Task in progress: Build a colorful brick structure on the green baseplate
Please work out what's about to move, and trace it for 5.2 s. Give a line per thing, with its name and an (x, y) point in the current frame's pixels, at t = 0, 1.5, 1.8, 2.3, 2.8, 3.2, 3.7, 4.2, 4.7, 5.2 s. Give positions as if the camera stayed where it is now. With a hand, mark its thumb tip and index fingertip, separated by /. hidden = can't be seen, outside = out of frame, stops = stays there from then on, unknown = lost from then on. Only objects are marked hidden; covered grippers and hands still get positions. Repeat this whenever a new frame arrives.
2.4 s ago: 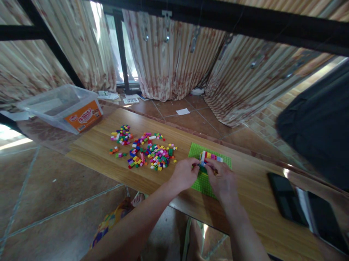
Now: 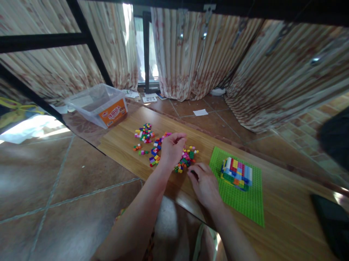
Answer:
left hand: (186, 139)/(187, 136) (222, 174)/(226, 171) (222, 174)/(226, 172) (222, 175)/(227, 172) (224, 176)/(230, 173) (223, 176)/(230, 173) (207, 153)/(211, 149) (177, 133)/(177, 129) (171, 132)/(172, 128) (172, 132)/(173, 129)
right hand: (189, 172)/(186, 172) (237, 174)/(231, 170) (235, 173)/(231, 169) (239, 171)/(238, 167) (236, 170)/(236, 168) (235, 170)/(233, 168) (255, 169)/(251, 165) (184, 176)/(181, 172) (190, 170)/(187, 169) (175, 169)/(171, 169)

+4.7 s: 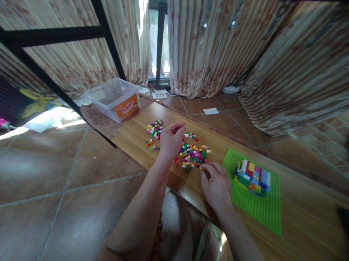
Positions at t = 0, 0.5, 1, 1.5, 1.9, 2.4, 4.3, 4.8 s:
small white brick: hidden hidden (218, 161) (259, 178) (252, 176) (250, 176) hidden hidden
left hand: (185, 129)/(186, 125) (187, 129)/(187, 125) (196, 132)/(195, 129) (227, 162)/(232, 161) (237, 178)/(240, 172) (236, 179)/(240, 173) (180, 143)/(185, 142) (194, 152)/(196, 153)
right hand: (202, 169)/(198, 167) (186, 166)/(182, 166) (221, 163)/(216, 159) (263, 179)/(258, 177) (257, 177)/(253, 176) (254, 177)/(251, 176) (264, 176)/(262, 172) (256, 172)/(254, 171)

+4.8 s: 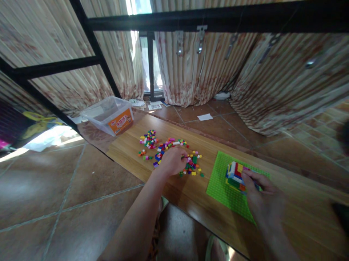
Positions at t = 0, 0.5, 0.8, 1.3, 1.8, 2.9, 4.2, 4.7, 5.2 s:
small white brick: (189, 159) (216, 165) (234, 177) (283, 184) (252, 185) (250, 184) (246, 181) hidden hidden
left hand: (185, 159)/(188, 160) (214, 166)/(215, 169) (234, 181)/(233, 185) (234, 177)/(235, 178) (228, 174)/(229, 177) (230, 177)/(232, 179) (230, 178)/(232, 179) (198, 167)/(201, 169) (198, 157)/(199, 157)
right hand: (244, 173)/(243, 173) (236, 174)/(233, 169) (237, 180)/(234, 178) (282, 186)/(279, 183) (256, 186)/(249, 184) (252, 181)/(254, 173) (250, 180)/(253, 173) (255, 179)/(256, 175) (257, 179)/(256, 174)

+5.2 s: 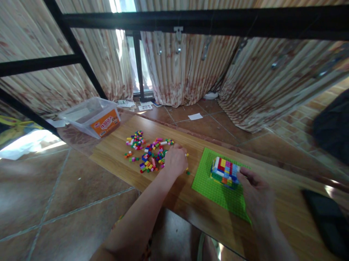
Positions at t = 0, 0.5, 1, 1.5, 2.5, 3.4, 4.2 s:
small white brick: hidden (199, 158) (231, 177) (238, 179) (232, 177) hidden hidden
left hand: (184, 156)/(186, 156) (198, 159)/(202, 159) (230, 180)/(229, 169) (211, 165)/(212, 160) (214, 174)/(218, 171) (167, 138)/(167, 134) unknown
right hand: (238, 173)/(238, 169) (250, 172)/(246, 169) (235, 179)/(229, 177) (243, 179)/(239, 179) (235, 177)/(232, 179) (204, 177)/(200, 176) (173, 173)/(172, 173)

